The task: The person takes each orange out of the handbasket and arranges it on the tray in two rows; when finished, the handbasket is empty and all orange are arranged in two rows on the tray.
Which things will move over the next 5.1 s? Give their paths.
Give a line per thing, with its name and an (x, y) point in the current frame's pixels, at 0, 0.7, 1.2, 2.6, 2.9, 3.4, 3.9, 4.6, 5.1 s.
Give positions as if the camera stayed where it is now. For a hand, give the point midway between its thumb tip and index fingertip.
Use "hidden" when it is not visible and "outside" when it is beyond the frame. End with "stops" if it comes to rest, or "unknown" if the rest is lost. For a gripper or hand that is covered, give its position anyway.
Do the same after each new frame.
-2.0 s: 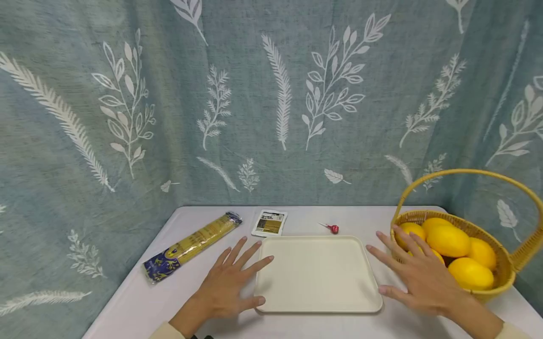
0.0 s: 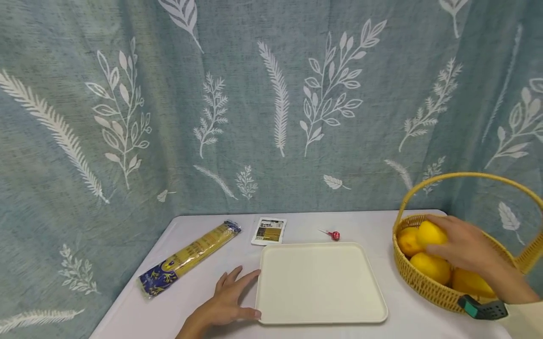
yellow-orange citrus fruit: (433, 237) (377, 243) (337, 247) (277, 249) (274, 251) stops
right hand: (409, 230) (354, 230) (317, 234) (266, 236) (264, 238) (270, 238) (270, 242) (270, 243) (281, 242)

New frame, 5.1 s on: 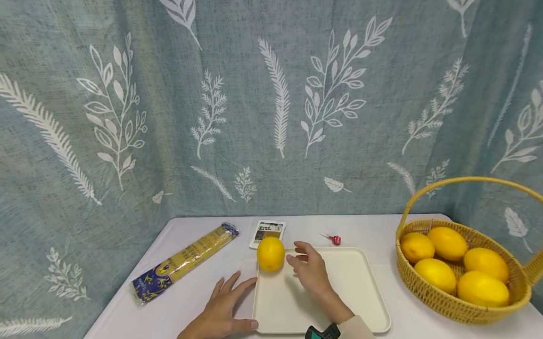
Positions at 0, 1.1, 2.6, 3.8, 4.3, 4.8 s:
yellow-orange citrus fruit: (435, 276) (435, 276) (431, 268) (377, 232) (344, 240) (323, 251)
right hand: (280, 247) (366, 223) (409, 260) (362, 219) (330, 227) (311, 237)

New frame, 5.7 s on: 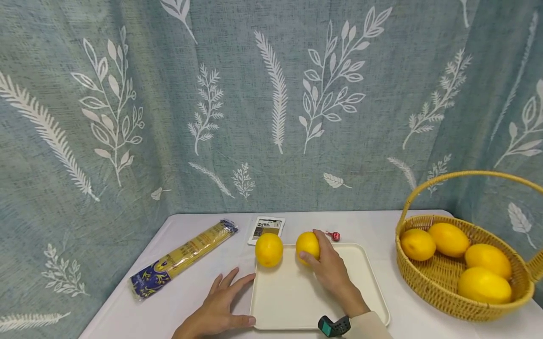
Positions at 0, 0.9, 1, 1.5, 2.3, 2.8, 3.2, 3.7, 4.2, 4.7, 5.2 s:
yellow-orange citrus fruit: (418, 244) (418, 244) (418, 244) (418, 244) (418, 244) (415, 240) (416, 244) (420, 237) (418, 232) (401, 229) (373, 232)
right hand: (295, 238) (301, 233) (305, 229) (342, 214) (401, 225) (398, 227) (402, 232) (405, 226) (404, 220) (386, 216) (359, 222)

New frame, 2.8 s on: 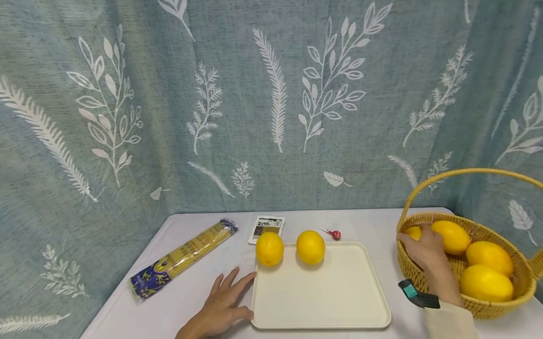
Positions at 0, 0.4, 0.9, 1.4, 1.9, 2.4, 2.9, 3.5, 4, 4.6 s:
yellow-orange citrus fruit: (416, 238) (417, 242) (421, 236) (419, 230) (402, 227) (373, 230) (360, 243) (356, 244) stops
right hand: (399, 226) (403, 231) (405, 224) (404, 218) (387, 214) (359, 221) (346, 234) stops

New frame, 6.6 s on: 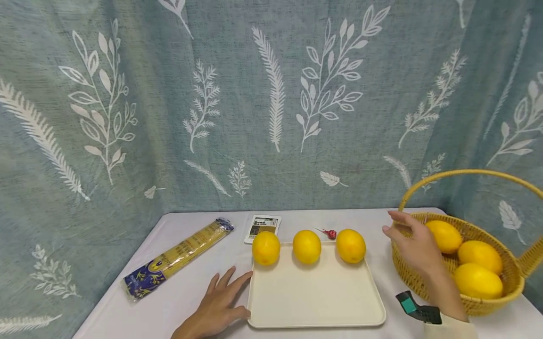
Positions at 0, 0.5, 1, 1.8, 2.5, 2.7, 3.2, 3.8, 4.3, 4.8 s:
yellow-orange citrus fruit: (478, 282) (478, 282) (460, 274) (439, 257) (422, 245) (417, 239) (394, 232) (356, 231) (324, 241) (291, 262)
right hand: (372, 215) (434, 225) (442, 240) unknown

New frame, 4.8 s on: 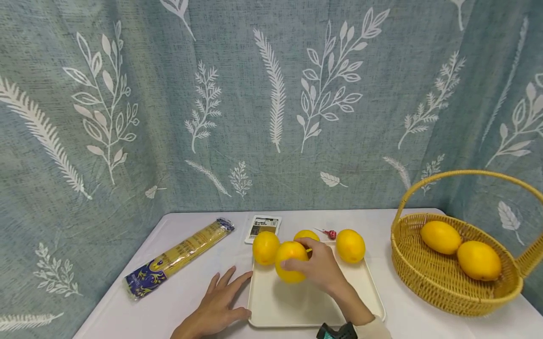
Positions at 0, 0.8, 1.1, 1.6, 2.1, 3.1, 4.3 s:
yellow-orange citrus fruit: (292, 262) (265, 289) (261, 294) stops
right hand: (277, 249) (251, 273) (248, 276) (251, 273) (266, 256) (337, 215) (456, 227)

